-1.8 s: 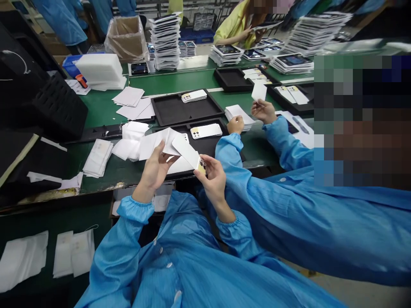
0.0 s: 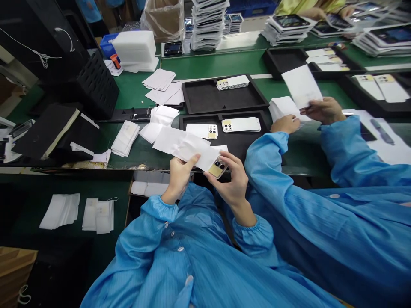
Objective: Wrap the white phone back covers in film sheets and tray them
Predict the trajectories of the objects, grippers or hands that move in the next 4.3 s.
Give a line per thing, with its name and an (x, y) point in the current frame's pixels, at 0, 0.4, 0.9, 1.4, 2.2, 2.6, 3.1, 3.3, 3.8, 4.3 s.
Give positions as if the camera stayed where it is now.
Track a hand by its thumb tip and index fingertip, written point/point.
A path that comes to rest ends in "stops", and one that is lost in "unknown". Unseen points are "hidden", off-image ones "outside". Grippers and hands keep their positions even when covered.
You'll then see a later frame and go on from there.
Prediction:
white phone back cover: (205, 158) (200, 161) (186, 163) (181, 166) (173, 178) (169, 184) (128, 136) (128, 138) (126, 136) (123, 139)
white film sleeve: (181, 145) (185, 152) (167, 156) (176, 163) (172, 178) (169, 184) (128, 136) (128, 138) (126, 136) (123, 139)
left hand: (201, 152)/(196, 151) (208, 164)/(203, 159) (175, 152)/(177, 143) (188, 163)/(191, 158) (173, 192)/(163, 172) (164, 192)/(162, 173) (135, 145)/(116, 131) (135, 144)/(118, 136) (134, 141)/(121, 133) (139, 153)/(134, 146)
right hand: (206, 173)/(219, 158) (204, 176)/(215, 161) (204, 171)/(207, 161) (193, 175)/(197, 167) (186, 174)/(188, 175) (185, 180)/(183, 178) (183, 193)/(182, 191) (183, 200)/(183, 197) (207, 151)/(212, 147) (205, 133)/(205, 135)

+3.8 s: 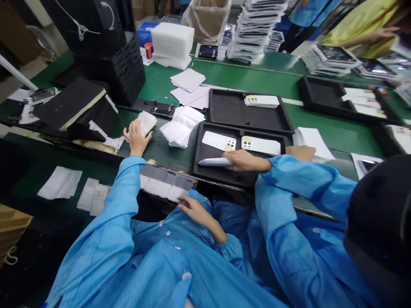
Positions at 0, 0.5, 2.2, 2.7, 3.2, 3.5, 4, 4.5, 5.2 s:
stack of wrapped phone covers: (215, 162) (215, 162) (236, 174) (234, 175) (239, 157) (154, 189) (87, 197) (87, 194) (84, 200)
left hand: (150, 132)/(139, 121) (154, 146)/(151, 137) (218, 173)/(224, 167) (220, 174)/(230, 168) (229, 166)/(227, 153) (157, 199)/(153, 189) (97, 197)/(88, 198) (95, 192)/(85, 193) (154, 140)/(138, 123)
right hand: (221, 161)/(229, 158) (226, 142)/(224, 144) unknown

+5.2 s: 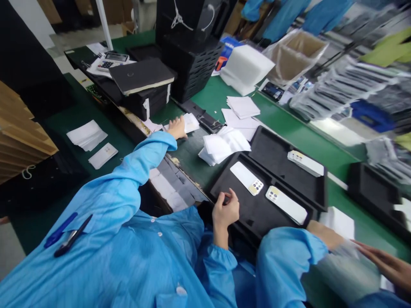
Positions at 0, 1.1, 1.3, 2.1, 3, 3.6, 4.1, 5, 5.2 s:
stack of wrapped phone covers: (185, 124) (182, 129) (176, 134) hidden (113, 164) stops
white film sleeve: hidden hidden hidden hidden hidden (240, 139) (228, 137) (238, 184) (233, 180)
left hand: (187, 139)/(182, 116) (185, 143)/(176, 119) (181, 137)/(170, 121) unknown
right hand: (224, 193)/(230, 189) (223, 193)/(226, 189) (222, 194)/(225, 189) (223, 195)/(226, 191) (222, 189)/(219, 187) (222, 187)/(218, 185) (223, 186)/(222, 183) (249, 183)/(268, 183) (252, 188)/(268, 189)

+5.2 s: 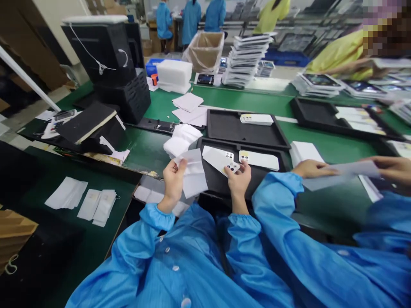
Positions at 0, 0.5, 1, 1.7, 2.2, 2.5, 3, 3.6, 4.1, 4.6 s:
white phone back cover: (222, 163) (231, 182) (228, 182) (232, 180) (231, 182) (227, 183) (234, 182) (234, 186) (234, 189) (233, 194)
white film sleeve: (192, 172) (204, 173) (200, 170) (202, 161) (200, 162) (201, 162) (198, 164) (201, 162) (201, 164) (202, 166)
left hand: (185, 158)/(185, 157) (198, 169)/(195, 156) (202, 189)/(210, 182) (210, 166)/(209, 162) (207, 166)/(206, 165) (206, 167)/(210, 164) (204, 170)/(203, 170) (199, 170)/(205, 167) (205, 169)/(206, 166) (198, 172)/(207, 171)
right hand: (226, 167)/(239, 160) (235, 191)/(244, 189) (230, 191)/(238, 192) (235, 193)/(244, 190) (236, 195)/(243, 187) (234, 195)/(241, 187) (241, 197)/(248, 187) (246, 202)/(250, 191) (249, 205)/(254, 195) (250, 206)/(253, 197)

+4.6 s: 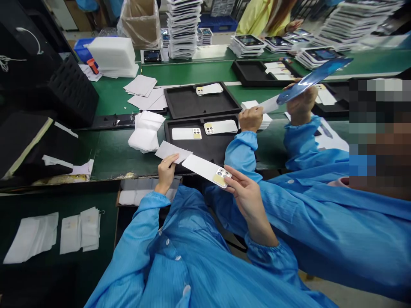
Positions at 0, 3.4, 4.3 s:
white phone back cover: (207, 170) (155, 207) (83, 202)
white film sleeve: (173, 153) (155, 207) (83, 202)
left hand: (173, 160)/(180, 157) (159, 218)/(150, 201) (93, 201)/(72, 200)
right hand: (223, 176)/(223, 166) (164, 205)/(159, 197) (174, 205)/(176, 200)

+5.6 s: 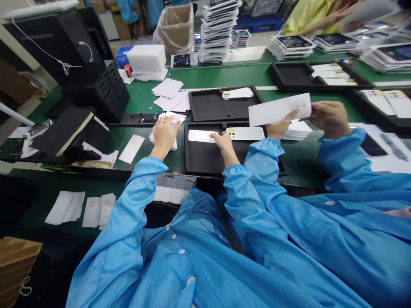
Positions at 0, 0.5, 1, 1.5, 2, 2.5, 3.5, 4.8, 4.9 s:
white phone back cover: (203, 136) (203, 134) (206, 131) (222, 133) (241, 164) (231, 166) (233, 173) (224, 175) (221, 173)
white film sleeve: (169, 122) (199, 157) (190, 154) (188, 149) (189, 141) (189, 148) (199, 149) (203, 151) (203, 151)
left hand: (178, 122)/(173, 117) (196, 160)/(205, 159) (197, 157)/(202, 150) (200, 149)/(203, 143) (185, 141)/(190, 143) (191, 148)/(180, 137) (201, 161)/(204, 161) (207, 175)/(210, 166) (206, 175)/(211, 168)
right hand: (312, 102)/(309, 110) (278, 109)/(276, 114) (217, 122)/(222, 127) (234, 135)/(238, 134) (256, 168)/(264, 162) (246, 172)/(251, 169) (248, 178)/(253, 174) (232, 183)/(239, 176) (229, 181)/(237, 174)

